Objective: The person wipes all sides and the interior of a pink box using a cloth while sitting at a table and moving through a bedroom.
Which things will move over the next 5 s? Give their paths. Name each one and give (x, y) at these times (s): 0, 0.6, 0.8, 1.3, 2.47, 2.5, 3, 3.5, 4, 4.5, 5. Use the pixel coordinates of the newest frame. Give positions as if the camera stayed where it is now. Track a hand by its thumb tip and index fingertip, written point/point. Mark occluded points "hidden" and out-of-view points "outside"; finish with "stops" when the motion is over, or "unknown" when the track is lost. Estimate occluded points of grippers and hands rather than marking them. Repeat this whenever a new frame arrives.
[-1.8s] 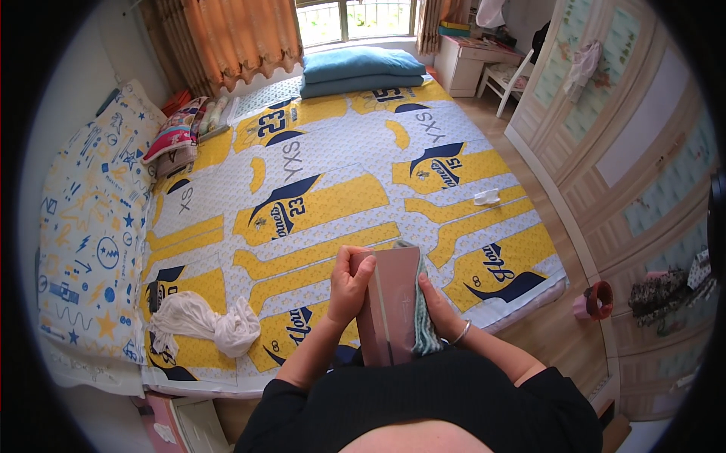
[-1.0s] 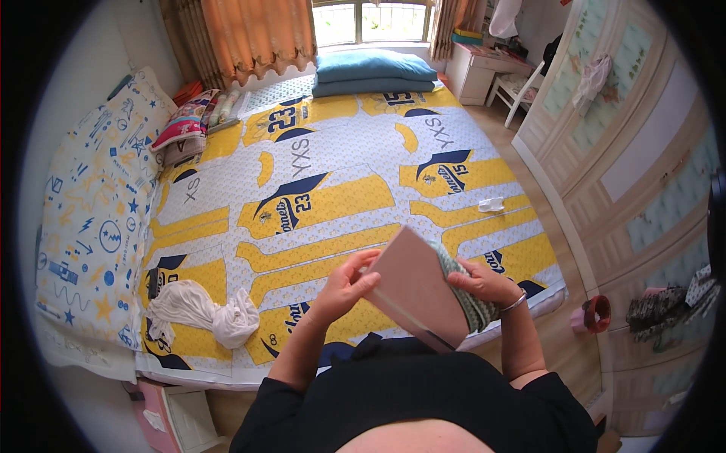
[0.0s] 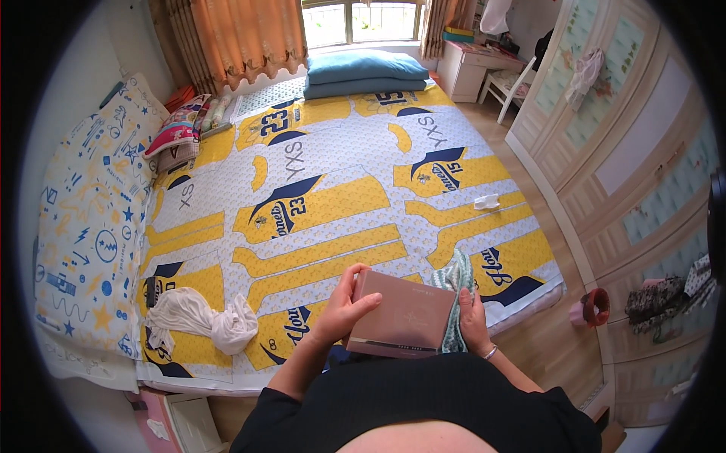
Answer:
pink box: (400, 315) (406, 319) (405, 317) (428, 294) (431, 302) (431, 302) (433, 303) (422, 297) (395, 292) (396, 290) (398, 313)
green and white striped cloth: (456, 294) (460, 306) (460, 302) (485, 269) (469, 275) (470, 275) (477, 273) (457, 333) (437, 328) (459, 310) (452, 315)
left hand: (380, 296)/(372, 270) (379, 306)/(367, 272) (373, 304)/(360, 271) (392, 306)/(385, 285) (420, 319)/(409, 289) (420, 320)/(409, 289) (420, 321)/(408, 288) (404, 313)/(393, 284) (383, 308)/(369, 280) (360, 294)/(345, 254) (372, 314)/(371, 261)
right hand: (463, 289)/(454, 289) (464, 301)/(448, 295) (461, 304)/(446, 297) (480, 275)/(477, 253) (478, 239)/(460, 252) (478, 239)/(458, 251) (496, 238)/(461, 244) (465, 300)/(435, 295) (438, 315)/(437, 283) (451, 308)/(443, 282) (435, 302)/(426, 279)

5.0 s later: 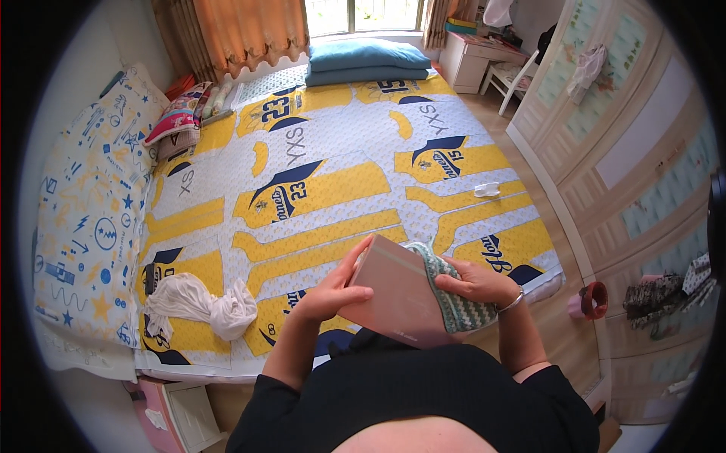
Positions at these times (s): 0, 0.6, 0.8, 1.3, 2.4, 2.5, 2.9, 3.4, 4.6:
pink box: (399, 292) (410, 309) (412, 306) (409, 305) (411, 317) (418, 316) (429, 313) (427, 316) (456, 287)
green and white striped cloth: (454, 294) (427, 291) (455, 298) (442, 283) (417, 301) (432, 304) (461, 299) (469, 304) (501, 269)
left hand: (373, 291)/(372, 239) (398, 310)/(385, 267) (394, 314)/(377, 271) (390, 313)/(368, 266) (399, 322)/(374, 289) (402, 323)/(376, 290) (414, 324)/(383, 284) unknown
right hand: (436, 280)/(427, 259) (409, 276)/(409, 265) (437, 281)/(439, 283) (446, 283)/(443, 271) (409, 295)/(406, 283) (413, 283)/(415, 284) (445, 277)/(442, 281) (446, 289)/(438, 291) (511, 249)/(488, 240)

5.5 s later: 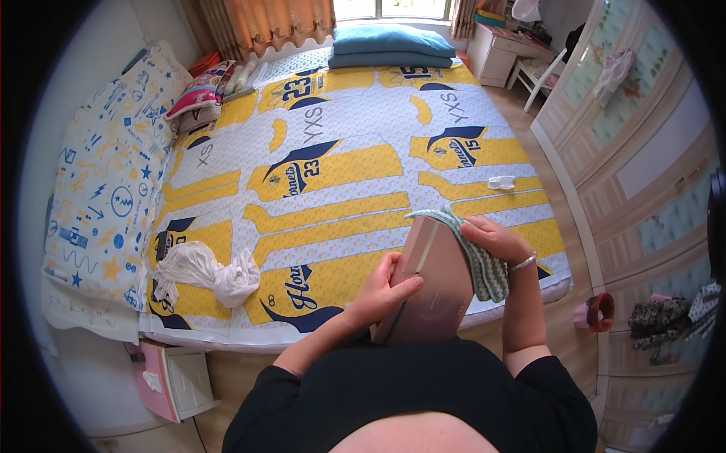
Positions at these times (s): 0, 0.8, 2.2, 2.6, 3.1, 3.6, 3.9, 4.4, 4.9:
pink box: (429, 283) (417, 277) (406, 276) (397, 278) (403, 281) (406, 289) (426, 294) (437, 285) (433, 302)
green and white striped cloth: (476, 258) (446, 283) (432, 293) (413, 261) (419, 262) (421, 259) (435, 262) (460, 256) (456, 289)
left hand: (420, 279)/(414, 262) (408, 274)/(396, 256) (397, 272)/(386, 265) (380, 265)/(372, 266) (389, 266)/(383, 270) (399, 275)/(391, 269) (414, 285)/(402, 276) (439, 290)/(416, 281) (437, 307)/(408, 304)
right hand: (460, 225)/(447, 232) (455, 264)/(446, 272) (436, 271)/(451, 245) (398, 298)/(396, 266) (406, 274)/(408, 241) (417, 268)/(407, 247) (422, 233)/(418, 218) (481, 230)/(466, 233) (462, 264)/(442, 273)

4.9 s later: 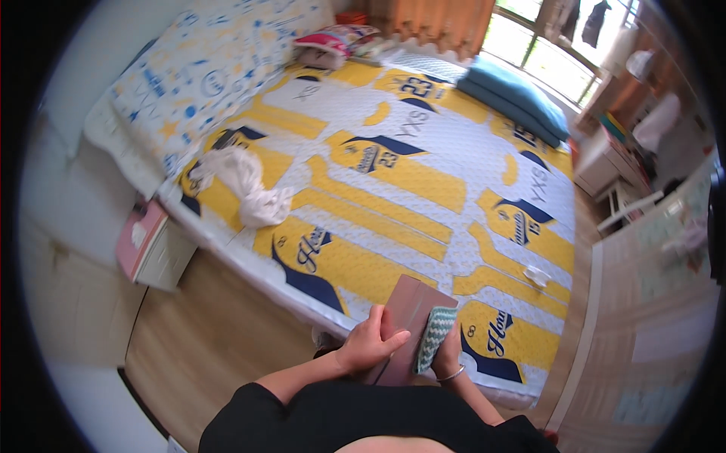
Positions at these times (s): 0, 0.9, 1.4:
pink box: (408, 331) (250, 372) (200, 330)
green and white striped cloth: (436, 335) (281, 399) (232, 341)
left hand: (408, 335)/(387, 317) (228, 386)/(221, 362) (194, 364)/(186, 317)
right hand: (456, 317)/(434, 314) (280, 393)/(281, 366) (218, 332)/(229, 299)

